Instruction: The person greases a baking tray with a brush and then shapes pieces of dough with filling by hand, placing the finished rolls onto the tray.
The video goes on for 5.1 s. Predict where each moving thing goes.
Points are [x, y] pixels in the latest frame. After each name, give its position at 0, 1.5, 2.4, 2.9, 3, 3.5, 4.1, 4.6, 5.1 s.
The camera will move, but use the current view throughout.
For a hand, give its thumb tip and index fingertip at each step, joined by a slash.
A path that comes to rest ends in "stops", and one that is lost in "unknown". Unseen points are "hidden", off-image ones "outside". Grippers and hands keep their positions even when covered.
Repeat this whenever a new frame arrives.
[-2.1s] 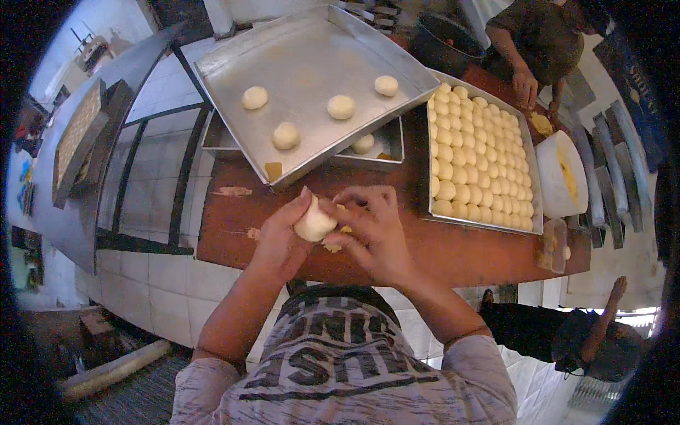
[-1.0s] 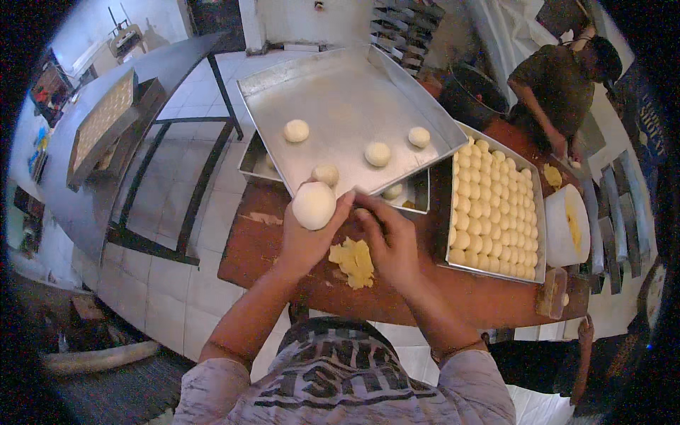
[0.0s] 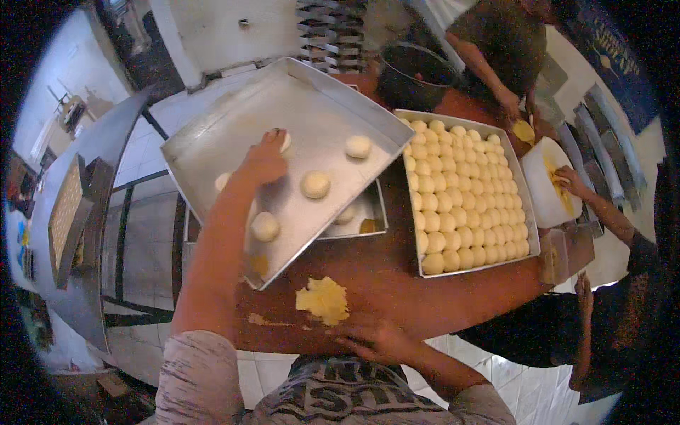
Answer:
pale dough ball: hidden [268, 335] [308, 293] [300, 310] [311, 315] [298, 327] [254, 288] [304, 159] [322, 113]
left hand: [279, 159]/[281, 131] [271, 337]/[267, 326] [305, 318]/[300, 278] [279, 286]/[305, 278] [296, 294]/[311, 290] [287, 313]/[300, 305] [179, 287]/[246, 224] [302, 173]/[293, 146] [313, 128]/[316, 100]
right hand: [345, 342]/[335, 331] [350, 307]/[330, 294] [337, 314]/[325, 291] [323, 336]/[306, 321] [330, 334]/[317, 319] [298, 325]/[287, 307] [277, 286]/[279, 277] [298, 168]/[293, 121] [385, 91]/[383, 80]

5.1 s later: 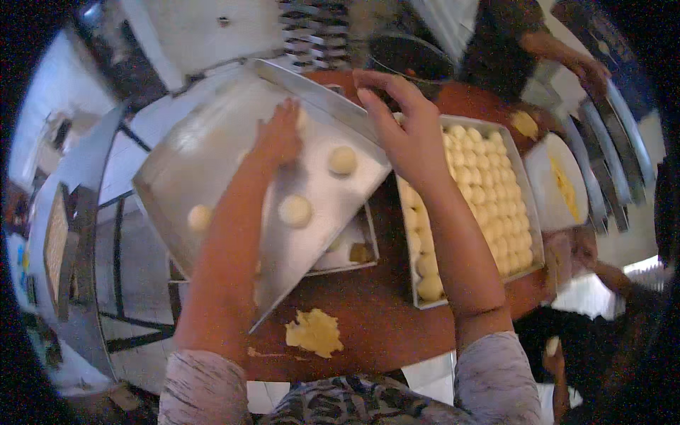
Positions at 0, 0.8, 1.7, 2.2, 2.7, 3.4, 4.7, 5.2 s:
pale dough ball: hidden [336, 360] [311, 324] [295, 339] [314, 349] [285, 374] [168, 184] [170, 171]
left hand: [290, 138]/[292, 105] [284, 389]/[287, 365] [308, 336]/[304, 318] [297, 374]/[277, 334] [308, 363]/[306, 340] [265, 357]/[293, 340] [149, 197]/[148, 177] [172, 181]/[167, 161]
right hand: [367, 99]/[364, 84] [344, 378]/[347, 360] [343, 343]/[336, 331] [306, 359]/[290, 333] [318, 366]/[310, 348] [299, 391]/[283, 388] [156, 168]/[148, 139] [446, 266]/[452, 255]

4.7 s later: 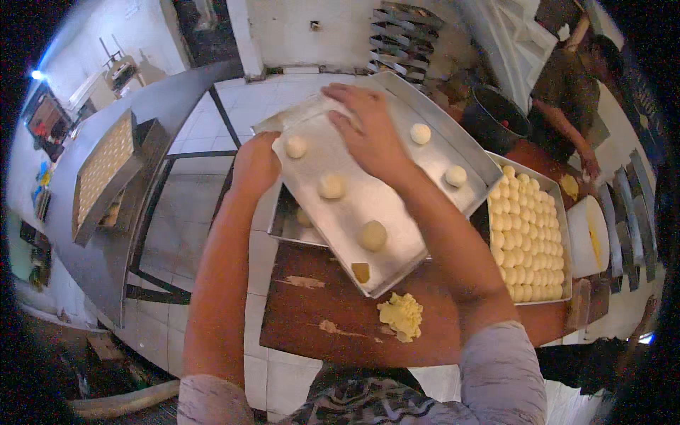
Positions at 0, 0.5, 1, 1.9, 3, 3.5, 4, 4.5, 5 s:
pale dough ball: [295, 147] [276, 141] [295, 148] stops
pale dough ball: [497, 276] [497, 276] [497, 292] [419, 305] [415, 333] [410, 330] [338, 324] [371, 257] [313, 149]
left hand: [270, 151]/[274, 133] [275, 151]/[275, 130] [397, 282]/[404, 253] [419, 310]/[413, 292] [421, 329]/[412, 314] [408, 316]/[410, 314] [318, 331]/[352, 268] [378, 237]/[367, 220] [320, 151]/[318, 136]
right hand: [336, 122]/[335, 95] [510, 277]/[514, 270] [496, 314]/[503, 290] [447, 316]/[445, 304] [424, 334]/[423, 309] [420, 336]/[418, 312] [362, 331]/[361, 323] [376, 279]/[369, 238] [340, 121]/[341, 94]

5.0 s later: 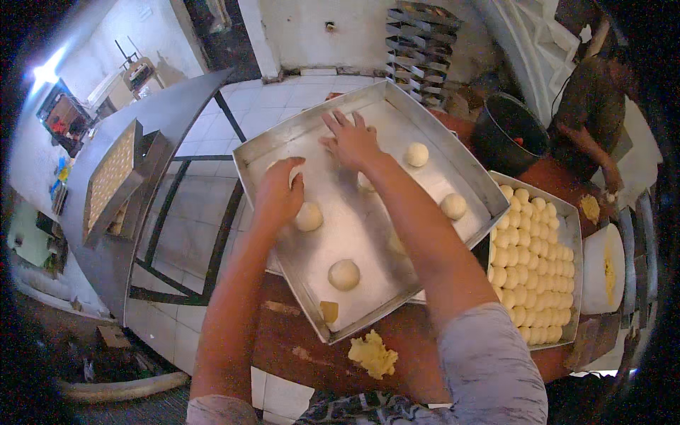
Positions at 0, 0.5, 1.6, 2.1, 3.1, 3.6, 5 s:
pale dough ball: [296, 173] [326, 138] [336, 147] stops
pale dough ball: [494, 297] [494, 297] [317, 353] [391, 324] [387, 344] [343, 351] [354, 119]
left hand: [300, 178]/[300, 160] [322, 154]/[334, 125] [316, 379]/[320, 367] [392, 373]/[397, 345] [390, 383]/[391, 362] [336, 361]/[353, 359] [291, 158]/[294, 139]
right hand: [326, 143]/[327, 112] [518, 275]/[520, 267] [391, 376]/[387, 365] [407, 376]/[411, 360] [399, 393]/[404, 380] [358, 404]/[346, 395] [340, 88]/[344, 73]

